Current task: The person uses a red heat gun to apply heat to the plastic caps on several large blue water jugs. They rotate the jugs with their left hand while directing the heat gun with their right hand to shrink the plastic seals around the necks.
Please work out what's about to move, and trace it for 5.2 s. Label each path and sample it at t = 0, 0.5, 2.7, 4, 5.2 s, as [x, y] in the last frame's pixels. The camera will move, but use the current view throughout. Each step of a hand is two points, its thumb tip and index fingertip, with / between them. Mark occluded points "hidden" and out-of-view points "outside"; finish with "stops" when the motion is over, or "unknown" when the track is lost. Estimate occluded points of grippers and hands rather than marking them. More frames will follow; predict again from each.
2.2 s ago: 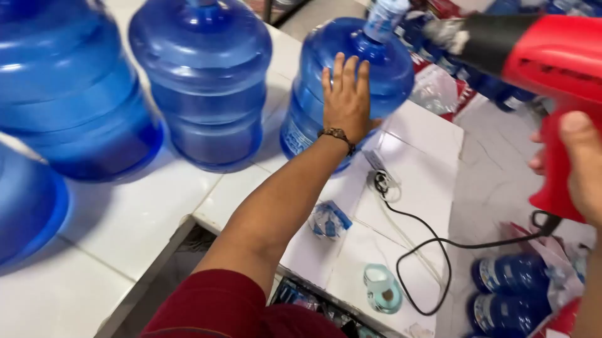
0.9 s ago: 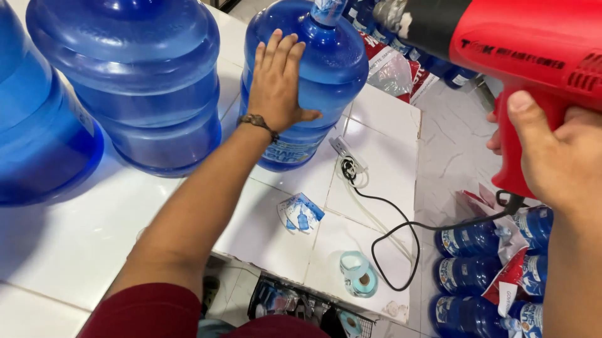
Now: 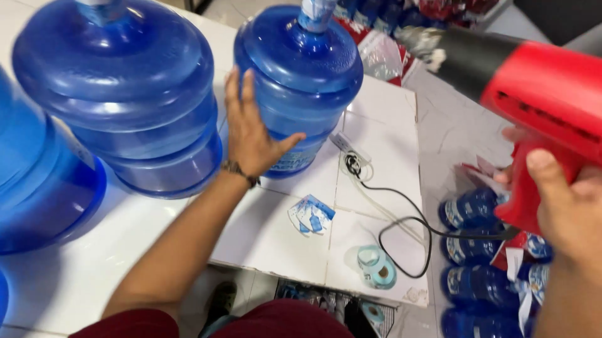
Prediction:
red heat gun: [550, 103] [536, 159] outside outside outside
blue water jug with blue label: [293, 94] [298, 88] [287, 72] stops
blue water jug with white label: [132, 99] [132, 99] [150, 109] [149, 105] [146, 103]
left hand: [305, 136]/[249, 74] [308, 152]/[242, 120] [126, 23]/outside [125, 28]/outside [114, 123]/outside
right hand: [535, 148]/[531, 123] [522, 194]/[510, 172] outside outside outside

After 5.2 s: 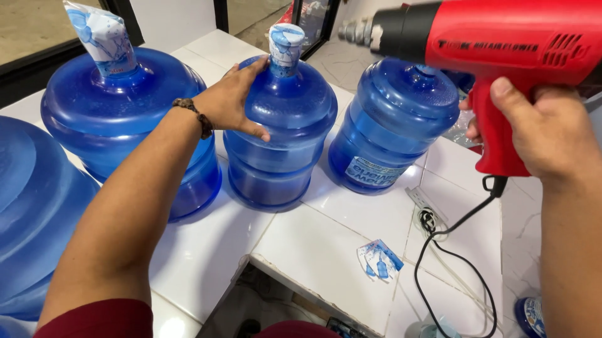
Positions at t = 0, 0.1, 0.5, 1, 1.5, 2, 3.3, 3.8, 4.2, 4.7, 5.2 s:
red heat gun: [503, 47] [501, 45] [501, 42] [509, 42] [514, 43] [500, 60] hidden hidden hidden [516, 84] [516, 82]
blue water jug with white label: [277, 131] [276, 130] [279, 129] [292, 126] [291, 129] [288, 133] hidden hidden [307, 149] [299, 147] [301, 146]
left hand: [270, 141]/[267, 57] [262, 154]/[267, 66] [275, 158]/[261, 81] [332, 147]/[289, 89] [283, 154]/[281, 80] [305, 156]/[277, 93] unknown
right hand: [494, 81]/[483, 68] [492, 78]/[478, 76] [498, 73]/[483, 62] [511, 71]/[488, 78] [511, 70]/[494, 64] [499, 87]/[477, 102] unknown

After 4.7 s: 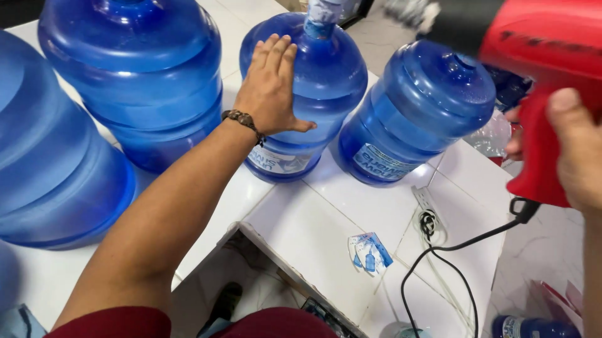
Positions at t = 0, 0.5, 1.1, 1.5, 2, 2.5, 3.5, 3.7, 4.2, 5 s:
red heat gun: [555, 52] [556, 44] [554, 79] [580, 80] [553, 109] [517, 121] [541, 123] [572, 120] outside [594, 132]
left hand: [315, 130]/[293, 45] [326, 126]/[299, 55] [288, 121]/[279, 33] [324, 129]/[288, 52] [292, 131]/[299, 42] [328, 125]/[294, 51] [324, 106]/[295, 44] [288, 32]/[283, 23] outside [318, 75]/outside
right hand: [558, 91]/[524, 99] [551, 70]/[533, 65] [540, 115]/[524, 109] [551, 123]/[555, 97] [526, 145]/[526, 127] [497, 149]/[502, 134] [516, 150]/[526, 129] [540, 150]/[534, 143] [580, 172]/[582, 159] [547, 169]/[540, 155]

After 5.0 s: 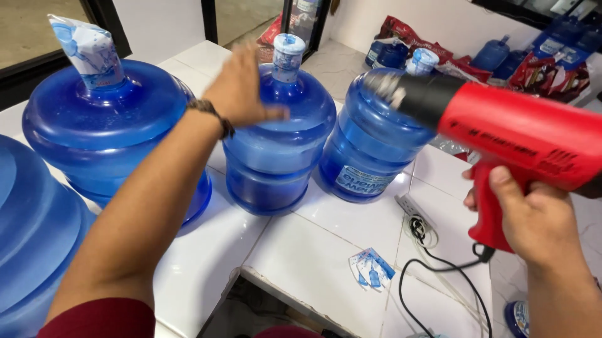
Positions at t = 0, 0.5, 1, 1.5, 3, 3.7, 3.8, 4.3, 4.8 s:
red heat gun: [517, 131] [471, 121] [479, 117] [496, 116] [477, 130] [479, 138] [485, 142] [489, 129] [500, 127]
left hand: [291, 121]/[263, 53] [295, 158]/[271, 95] [317, 151]/[286, 100] [275, 158]/[259, 83] [329, 143]/[335, 142] [286, 155]/[260, 86] [294, 157]/[258, 93] [330, 137]/[304, 112] [246, 80]/[238, 65]
right hand: [493, 167]/[486, 155] [462, 154]/[463, 136] [467, 148]/[466, 141] [476, 153]/[484, 126] [462, 160]/[470, 136] [463, 170]/[462, 156] [471, 169]/[462, 169] [474, 159]/[463, 162] [477, 160]/[473, 151]

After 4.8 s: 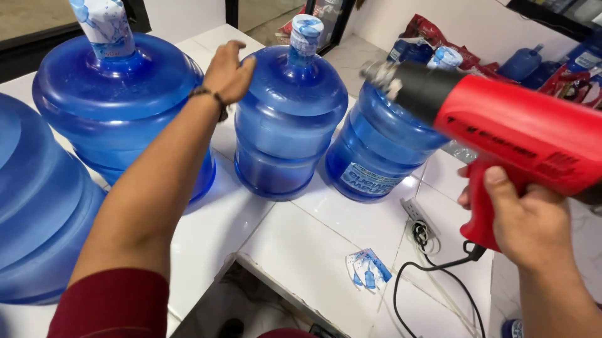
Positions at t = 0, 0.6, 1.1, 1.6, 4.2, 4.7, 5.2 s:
red heat gun: [517, 131] [504, 136] [520, 123] [531, 124] hidden hidden [456, 147]
left hand: [257, 62]/[251, 46] [256, 70]/[249, 56] [304, 146]/[269, 86] [307, 142]/[279, 70] [319, 145]/[280, 78] [297, 147]/[269, 73] [328, 136]/[290, 77]
right hand: [488, 165]/[486, 155] [484, 174]/[485, 155] [500, 160]/[497, 148] [505, 159]/[492, 157] unknown

